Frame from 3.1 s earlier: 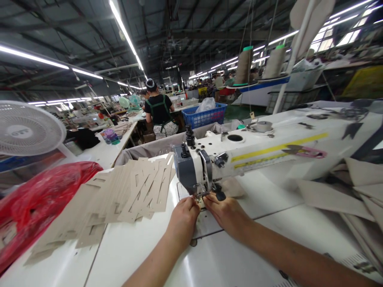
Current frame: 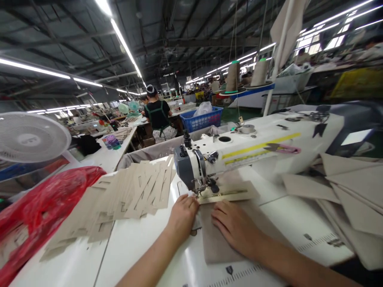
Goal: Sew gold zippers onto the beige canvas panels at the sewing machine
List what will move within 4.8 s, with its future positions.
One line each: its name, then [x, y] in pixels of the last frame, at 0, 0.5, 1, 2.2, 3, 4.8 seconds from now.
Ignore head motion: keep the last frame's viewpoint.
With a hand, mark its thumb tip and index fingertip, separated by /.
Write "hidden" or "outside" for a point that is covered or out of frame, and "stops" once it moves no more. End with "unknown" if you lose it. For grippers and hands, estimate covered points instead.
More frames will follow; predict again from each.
beige canvas panel with gold zipper: [230, 217] [232, 214] [232, 216] [232, 212] [218, 243] [238, 229]
left hand: [197, 207]/[201, 205] [198, 206]/[203, 204] [200, 205]/[204, 203] [198, 199]/[200, 202] [200, 212]/[206, 213] [200, 229]/[208, 231]
right hand: [215, 211]/[213, 215] [207, 209]/[206, 213] [207, 201]/[203, 202] [206, 197]/[201, 201] [217, 220]/[222, 233] unknown

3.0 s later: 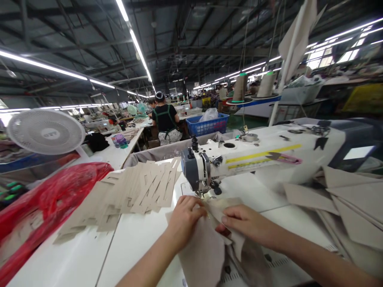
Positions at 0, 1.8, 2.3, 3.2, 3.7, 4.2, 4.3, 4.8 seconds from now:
beige canvas panel with gold zipper: [218, 239] [238, 229] [233, 237] [231, 230] [231, 230] [230, 223] [229, 219] [230, 218]
left hand: [203, 211]/[208, 212] [202, 226]/[209, 229] [205, 228]/[213, 215] [199, 216]/[205, 207] [204, 218]/[213, 212] [201, 218]/[210, 209] [199, 214]/[209, 207] [202, 218]/[210, 213]

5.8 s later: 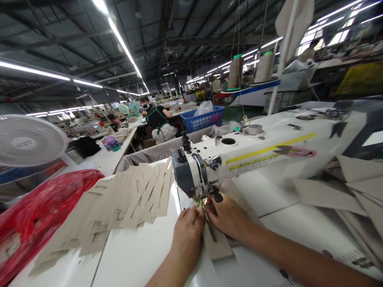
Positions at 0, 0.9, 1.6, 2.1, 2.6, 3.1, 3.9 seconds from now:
beige canvas panel with gold zipper: [224, 215] [223, 213] [225, 207] [226, 204] [222, 198] [221, 195] [219, 191]
left hand: [202, 222]/[208, 213] [200, 220]/[206, 217] [202, 232]/[209, 219] [204, 228]/[209, 228] [196, 215]/[203, 214] [195, 210]/[203, 212] [196, 206]/[201, 211]
right hand: [209, 205]/[208, 205] [208, 196]/[208, 199] [216, 227]/[208, 224] [220, 229]/[208, 223] [211, 214]/[201, 208] [210, 206]/[202, 206] [208, 205]/[200, 208]

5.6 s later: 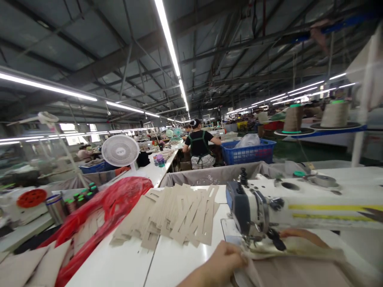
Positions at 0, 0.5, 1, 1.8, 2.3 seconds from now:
beige canvas panel with gold zipper: [293, 267] [303, 282] outside [301, 285] [301, 282]

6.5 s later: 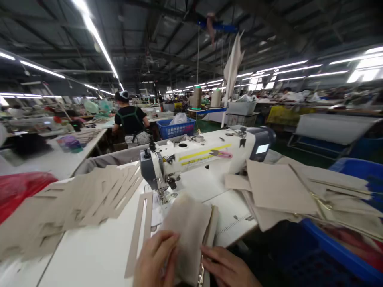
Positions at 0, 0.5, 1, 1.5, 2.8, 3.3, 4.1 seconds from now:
beige canvas panel with gold zipper: [189, 235] [190, 235] [190, 234] [204, 230] [202, 225] [200, 227] [199, 234]
beige slotted zipper frame strip: [139, 233] [139, 233] [139, 233] [139, 233] [142, 218] [151, 267] [179, 254]
left hand: [180, 244]/[187, 233] [205, 225]/[206, 231] [169, 219]/[164, 231] [173, 219]/[172, 229] [158, 250]/[153, 223] outside/[156, 261] [160, 231]/[169, 220]
right hand: [214, 267]/[201, 263] [232, 254]/[222, 244] [202, 216]/[200, 205] [214, 213]/[217, 213] [184, 225]/[174, 210] [180, 224]/[172, 208] [182, 232]/[170, 216]

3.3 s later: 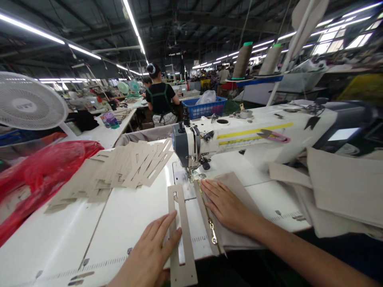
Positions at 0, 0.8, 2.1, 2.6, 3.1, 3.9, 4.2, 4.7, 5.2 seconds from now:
beige canvas panel with gold zipper: [230, 210] [229, 217] [226, 212] [227, 214] [220, 197] [218, 198] [220, 200] [213, 187] [208, 177]
beige slotted zipper frame strip: [180, 233] [208, 230] [207, 215] [205, 217] [200, 202] [200, 203] [200, 204] [196, 193] [193, 181]
left hand: [161, 267]/[184, 229] [188, 205]/[197, 197] [194, 200]/[197, 194] [193, 203]/[200, 195] [189, 187]/[196, 181] [191, 186]/[197, 183] [191, 186]/[196, 183] [189, 185]/[194, 180] [187, 184]/[193, 180]
right hand: [208, 203]/[199, 186] [209, 210]/[198, 193] [204, 202]/[196, 186] [208, 210]/[198, 192] [203, 194]/[194, 180] [205, 194]/[194, 178] [203, 193]/[193, 179] [196, 180]/[189, 174] [192, 173]/[188, 173]

